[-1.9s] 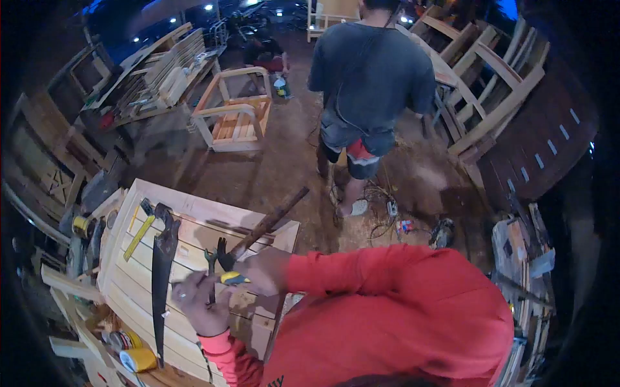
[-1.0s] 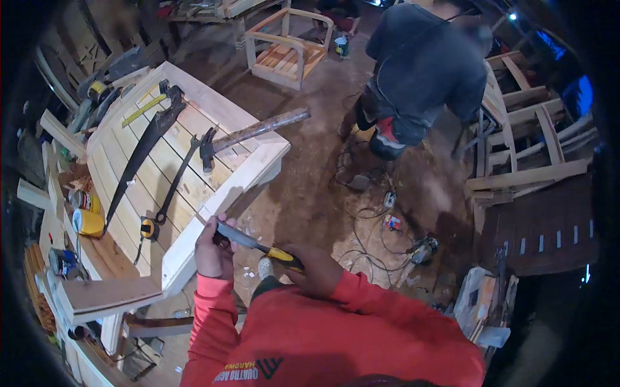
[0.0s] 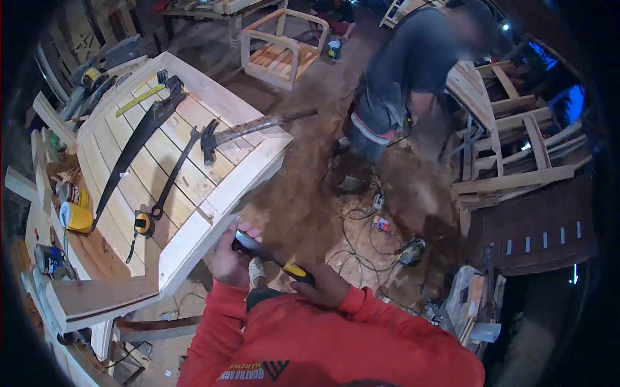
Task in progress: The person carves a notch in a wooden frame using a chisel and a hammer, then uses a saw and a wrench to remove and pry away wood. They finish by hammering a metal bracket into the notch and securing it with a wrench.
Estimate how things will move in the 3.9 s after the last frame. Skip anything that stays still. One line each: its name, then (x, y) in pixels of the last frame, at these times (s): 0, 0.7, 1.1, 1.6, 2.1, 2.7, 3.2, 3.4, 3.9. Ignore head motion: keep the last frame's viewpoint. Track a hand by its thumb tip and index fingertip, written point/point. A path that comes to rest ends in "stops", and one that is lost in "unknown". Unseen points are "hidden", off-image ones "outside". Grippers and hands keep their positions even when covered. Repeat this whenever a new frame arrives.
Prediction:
chisel with yellow and black handle: (273, 258) (276, 271) (278, 279) (276, 279) (272, 273) (279, 263) (272, 260) (272, 258) (256, 251)
left hand: (228, 226)/(242, 223) (237, 245)/(235, 236) (237, 241)/(236, 233) (233, 242)/(233, 236) (232, 242)/(225, 233) (239, 233)/(241, 228) (238, 230)/(243, 227) (241, 233)/(247, 228) (226, 227)/(231, 220)
right hand: (292, 286)/(294, 267) (295, 295)/(295, 276) (460, 236)/(443, 184) (476, 225)/(454, 171) (288, 295)/(270, 231) (297, 286)/(289, 268) (291, 280)/(283, 272) (293, 277)/(284, 268) (274, 267)/(265, 254)

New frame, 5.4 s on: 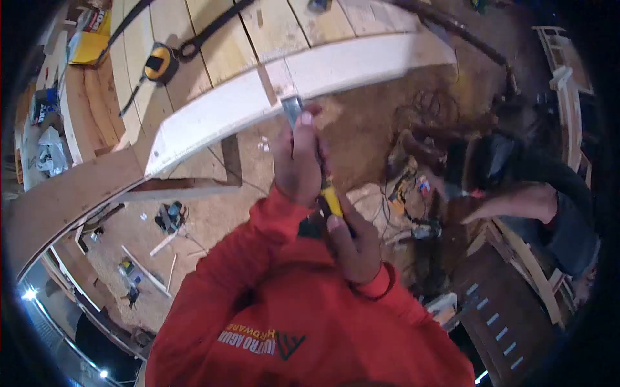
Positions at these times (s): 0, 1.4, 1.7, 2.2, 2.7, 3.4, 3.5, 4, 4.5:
chisel with yellow and black handle: (321, 172) (317, 173) (317, 166) (321, 168) (318, 159) (322, 163) (320, 170) (320, 174) (310, 155)
left hand: (301, 100)/(322, 103) (297, 117)/(320, 118) (299, 111)/(324, 139) (298, 114)/(322, 147) (293, 103)/(315, 143) (298, 125)/(333, 143) (303, 138)/(330, 155) (298, 139)/(323, 162) (289, 116)/(311, 140)
right hand: (331, 220)/(328, 193) (329, 231)/(338, 198) (330, 225)/(335, 188) (334, 225)/(338, 190) (330, 217)/(334, 181) (332, 221)/(343, 181) (334, 227)/(342, 187) (330, 228)/(332, 188) (320, 220)/(321, 179)

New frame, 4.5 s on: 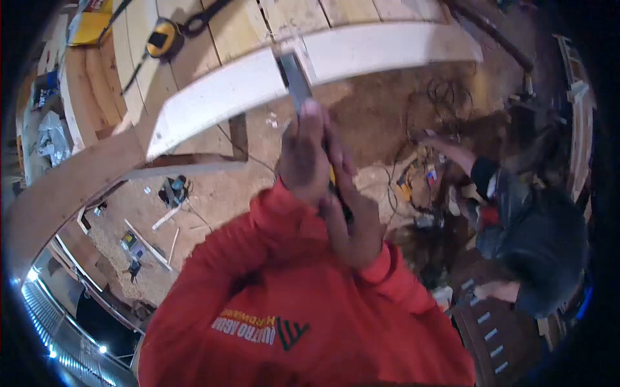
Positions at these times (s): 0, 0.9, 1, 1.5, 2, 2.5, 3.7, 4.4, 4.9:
chisel with yellow and black handle: (325, 145) (340, 159) (340, 155) (338, 153) (336, 156) (330, 150) (333, 166) (328, 155) (329, 140)
left hand: (306, 101)/(328, 129) (329, 125)/(346, 153) (326, 115)/(342, 142) (324, 113)/(343, 147) (327, 118)/(342, 147) (323, 112)/(341, 145) (319, 126)/(339, 155) (318, 119)/(333, 146) (319, 110)/(335, 140)
right hand: (331, 213)/(335, 170) (344, 218)/(350, 180) (343, 210)/(349, 172) (339, 204)/(349, 160) (335, 210)/(349, 165) (333, 208)/(349, 162) (337, 222)/(348, 177) (331, 215)/(338, 169) (331, 201)/(341, 157)

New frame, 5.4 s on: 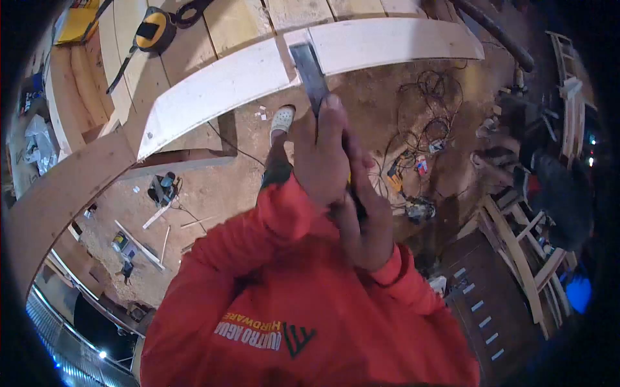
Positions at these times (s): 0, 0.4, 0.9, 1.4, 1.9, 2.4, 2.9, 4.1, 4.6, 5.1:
chisel with yellow and black handle: (338, 137) (340, 153) (338, 149) (334, 144) (394, 154) (366, 174) (335, 154) (538, 124) (562, 106) hidden
claw hammer with wooden handle: (480, 17) (480, 17) (480, 17) (480, 17) (480, 17) (480, 17) (480, 17) (480, 17) (480, 17) outside
left hand: (327, 96)/(343, 126) (337, 118)/(345, 145) (330, 104)/(344, 133) (321, 97)/(335, 128) (402, 176)/(402, 145) (333, 223)/(339, 210) (333, 137)/(332, 137) (393, 158)/(370, 107) (546, 114)/(557, 88) unknown
right hand: (343, 209)/(354, 159) (341, 204)/(358, 154) (338, 203)/(355, 153) (340, 198)/(352, 145) (378, 211)/(403, 162) (371, 231)/(387, 190) (350, 212)/(357, 164) (526, 160)/(528, 147) (580, 115)/(569, 85) (479, 15)/(472, 1)

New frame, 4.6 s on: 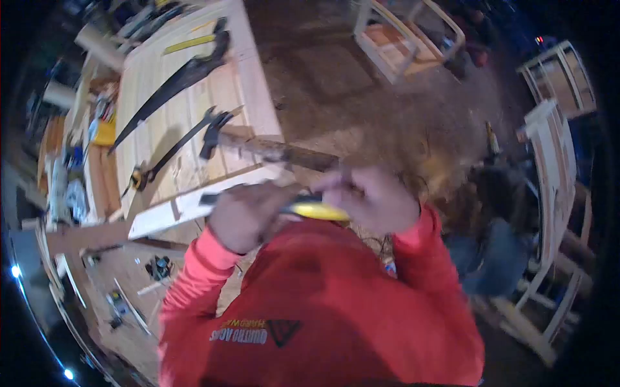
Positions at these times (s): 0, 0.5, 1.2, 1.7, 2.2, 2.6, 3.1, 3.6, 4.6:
chisel with yellow and black handle: (281, 206) (155, 134) (333, 59) (302, 36) (303, 42) (302, 41) (306, 40) (304, 40) (298, 40)
claw hammer with wooden handle: (271, 150) (256, 134) (416, 96) (373, 82) (372, 62) (381, 64) (388, 67) (382, 58) (367, 58)
left hand: (287, 218)/(294, 189) (154, 128)/(151, 124) (357, 61)/(342, 49) (324, 34)/(314, 25) (325, 42)/(315, 34) (324, 40)/(313, 32) (329, 39)/(317, 29) (325, 40)/(313, 31) (321, 37)/(310, 30)
right hand: (314, 199)/(307, 176) (273, 153)/(273, 141) (403, 93)/(407, 94) (362, 82)/(368, 87) (363, 56)/(365, 57) (370, 59)/(371, 61) (378, 60)/(379, 62) (383, 46)/(381, 46) (353, 60)/(354, 58)

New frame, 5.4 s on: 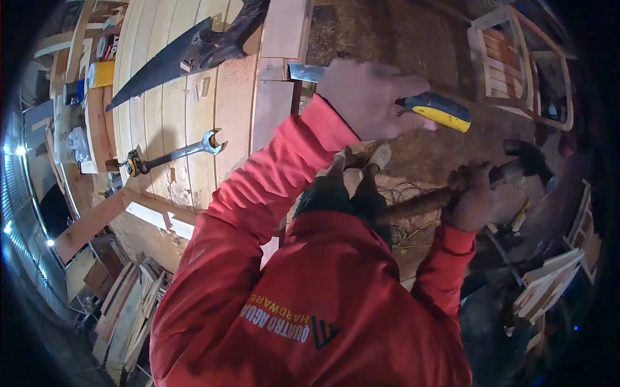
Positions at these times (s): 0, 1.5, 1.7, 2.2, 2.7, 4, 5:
chisel with yellow and black handle: (383, 94) (404, 102) (404, 105) (399, 102) (393, 93) (386, 92) (256, 63)
claw hammer with wooden handle: (467, 189) (468, 203) (485, 210) (494, 206) (491, 196) (462, 181) (506, 129)
left hand: (426, 129)/(420, 91) (443, 144)/(437, 96) (438, 143)/(436, 95) (427, 136)/(426, 90) (429, 134)/(422, 80) (429, 131)/(406, 90) (286, 68)/(256, 58)
right hand: (450, 171)/(453, 164) (459, 190)/(463, 188) (488, 190)/(493, 189) (492, 187)/(496, 185) (501, 180)/(498, 177) (439, 169)/(445, 167) (495, 113)/(499, 110)

